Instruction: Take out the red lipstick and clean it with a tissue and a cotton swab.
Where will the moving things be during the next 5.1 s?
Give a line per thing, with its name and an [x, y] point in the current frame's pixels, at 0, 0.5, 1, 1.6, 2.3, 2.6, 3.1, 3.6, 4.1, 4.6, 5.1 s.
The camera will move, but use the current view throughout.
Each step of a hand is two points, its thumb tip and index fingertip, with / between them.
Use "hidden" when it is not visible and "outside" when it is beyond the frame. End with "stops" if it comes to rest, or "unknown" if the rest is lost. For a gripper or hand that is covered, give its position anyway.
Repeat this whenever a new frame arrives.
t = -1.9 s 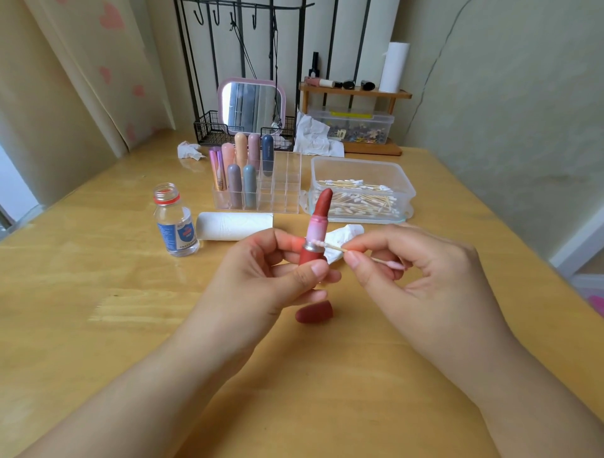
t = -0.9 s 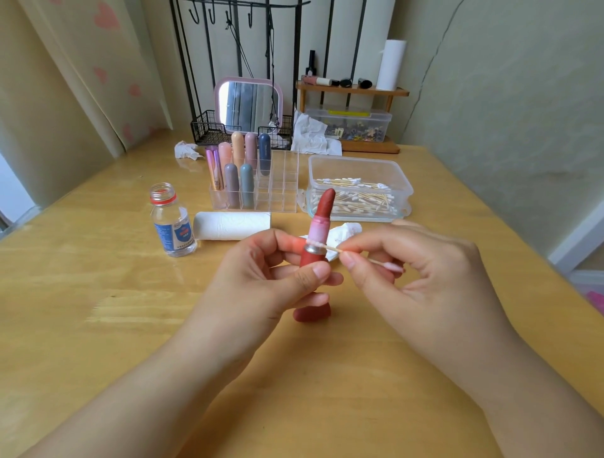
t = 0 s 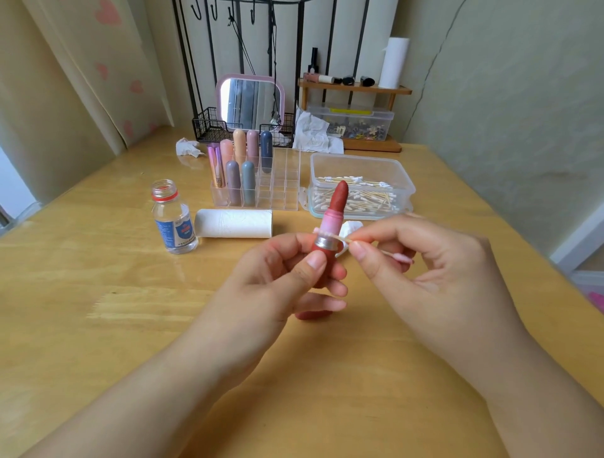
red lipstick: [328, 236] [328, 236] [323, 234] [324, 235] [323, 235] [313, 226] [323, 235] [319, 233] [321, 232] [312, 231] [311, 236]
left hand: [325, 259]/[345, 261] [322, 254]/[343, 267] [331, 259]/[337, 257] [321, 255]/[338, 264] [323, 250]/[350, 261] [324, 253]/[326, 240] [322, 250]/[341, 264] [326, 250]/[336, 259] [322, 249]/[347, 265] [324, 255]/[330, 258] [313, 251]/[332, 262]
right hand: [354, 246]/[348, 252] [355, 246]/[352, 255] [349, 247]/[345, 252] [364, 235]/[357, 242] [362, 241]/[356, 250] [363, 243]/[357, 254] [363, 241]/[357, 252] [364, 238]/[361, 245] [358, 243]/[351, 253] [362, 242]/[356, 251] [357, 243]/[351, 245]

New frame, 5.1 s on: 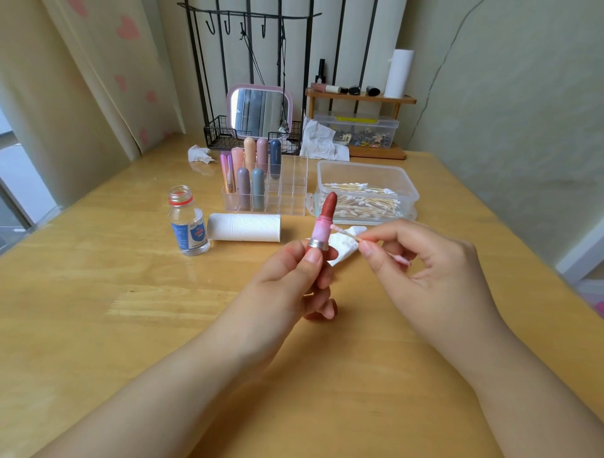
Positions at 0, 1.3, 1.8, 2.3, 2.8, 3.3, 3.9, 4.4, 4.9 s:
red lipstick: [319, 240] [325, 238] [322, 240] [325, 242] [327, 244] [330, 244] [330, 240] [329, 240] [339, 248]
pink-stained cotton swab: [370, 246] [375, 245] [378, 244] [376, 244] [375, 246] [380, 243] [386, 238] [388, 238] [381, 237]
left hand: [321, 253]/[338, 264] [327, 252]/[347, 264] [325, 252]/[330, 265] [330, 254]/[330, 267] [336, 254]/[330, 267] [334, 258]/[330, 271] [327, 249]/[356, 266] [333, 254]/[333, 269] [336, 257]/[360, 275]
right hand: [361, 247]/[356, 248] [367, 241]/[363, 247] [371, 243]/[368, 250] [365, 242]/[364, 251] [364, 246]/[363, 255] [369, 242]/[367, 253] [380, 239]/[376, 249] [382, 238]/[376, 247] [375, 240]/[371, 249]

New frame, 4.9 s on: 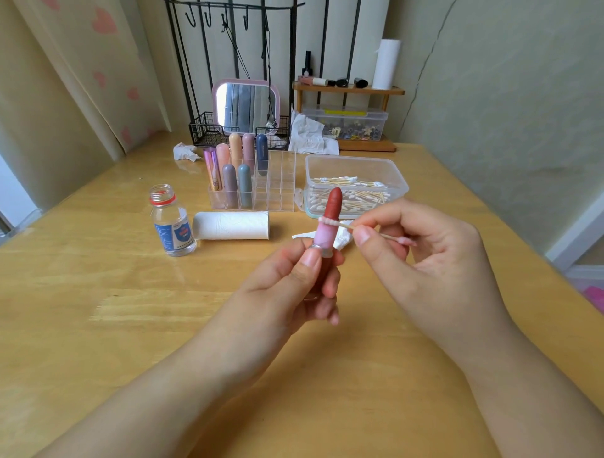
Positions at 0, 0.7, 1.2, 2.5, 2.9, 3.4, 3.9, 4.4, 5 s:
red lipstick: [324, 244] [314, 240] [320, 243] [310, 238] [312, 237] [322, 243] [319, 242] [321, 242] [311, 238]
left hand: [321, 253]/[346, 270] [319, 254]/[323, 256] [318, 253]/[331, 262] [323, 256]/[325, 255] [317, 253]/[325, 262] [320, 253]/[336, 265] [319, 252]/[337, 261] [320, 252]/[343, 262] [320, 254]/[322, 258]

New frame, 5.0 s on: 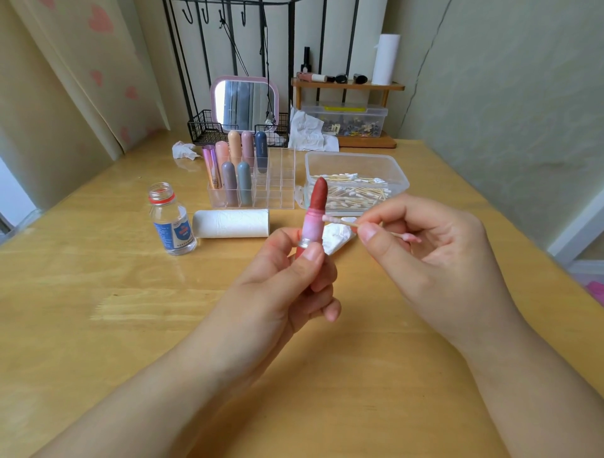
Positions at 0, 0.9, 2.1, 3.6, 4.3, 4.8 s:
red lipstick: [311, 235] [325, 242] stops
left hand: [321, 251]/[323, 255] [322, 248]/[354, 264] [324, 255]/[339, 260] [326, 249]/[343, 245] [321, 250]/[359, 263] [319, 245]/[361, 255]
right hand: [359, 229]/[357, 242] [358, 226]/[357, 244] [364, 228]/[353, 244] [361, 223]/[358, 243] [378, 223]/[368, 236] [369, 224]/[363, 244]

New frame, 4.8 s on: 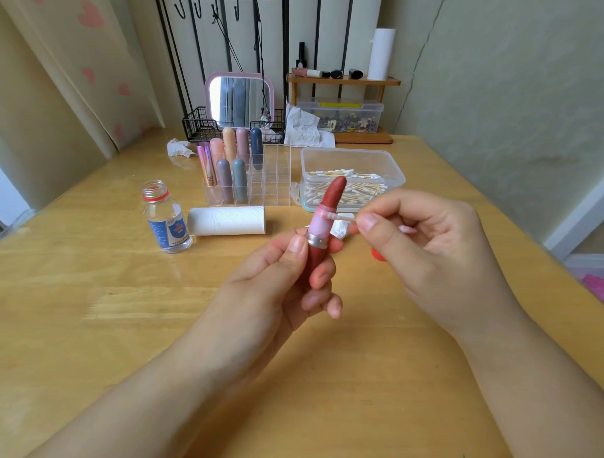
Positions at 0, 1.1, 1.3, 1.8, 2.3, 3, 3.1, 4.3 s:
red lipstick: [319, 234] [322, 236] [320, 234] [309, 220] [318, 223] [313, 223] [307, 220] [303, 227]
pink-stained cotton swab: [369, 222] [371, 219] [370, 219] [361, 232] [350, 235] [340, 235] [355, 230] [351, 235]
left hand: [313, 240]/[355, 250] [314, 245]/[349, 260] [313, 244]/[350, 259] [305, 231]/[343, 245] [313, 247]/[330, 244] [336, 260]/[313, 240] [322, 256]/[309, 238] [334, 267]/[323, 244]
right hand: [363, 218]/[357, 239] [362, 217]/[360, 235] [366, 216]/[357, 235] [355, 233]/[348, 245] [332, 237]/[339, 255] [332, 231]/[337, 252] [344, 224]/[350, 245] [336, 230]/[343, 249]

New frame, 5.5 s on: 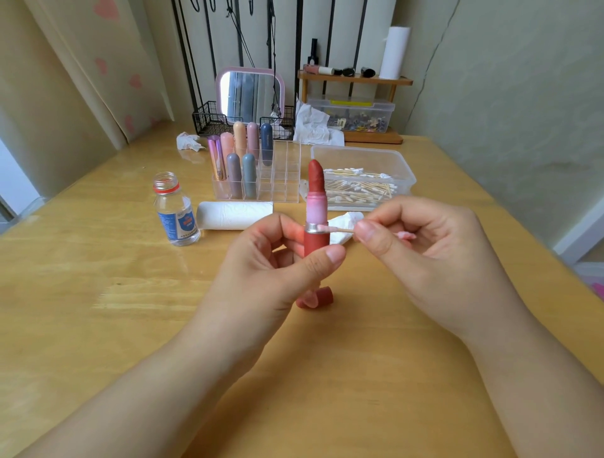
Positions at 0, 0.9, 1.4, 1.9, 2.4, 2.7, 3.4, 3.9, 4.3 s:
red lipstick: [316, 220] [320, 224] [324, 215] [308, 207] [270, 240] [266, 241] stops
pink-stained cotton swab: [366, 232] [363, 239] [376, 231] [385, 226] [366, 247] [368, 251] [371, 249] [368, 255] [371, 257]
red lipstick cap: [317, 297] [317, 297] [317, 297] [317, 297] [317, 297] [317, 297] [317, 297] [318, 297] [311, 268]
left hand: [340, 258]/[315, 252] [345, 264]/[311, 253] [341, 250]/[346, 246] [316, 235]/[327, 238] [277, 258]/[274, 251] [277, 263]/[271, 261] [255, 268]/[240, 252] [334, 292]/[319, 277] [319, 267]/[322, 270]
right hand: [349, 228]/[355, 243] [350, 230]/[356, 250] [369, 228]/[364, 244] [371, 218]/[368, 232] [352, 242]/[351, 253] [351, 246]/[352, 261] [356, 242]/[358, 258] [353, 251]/[357, 262] [356, 254]/[361, 265]

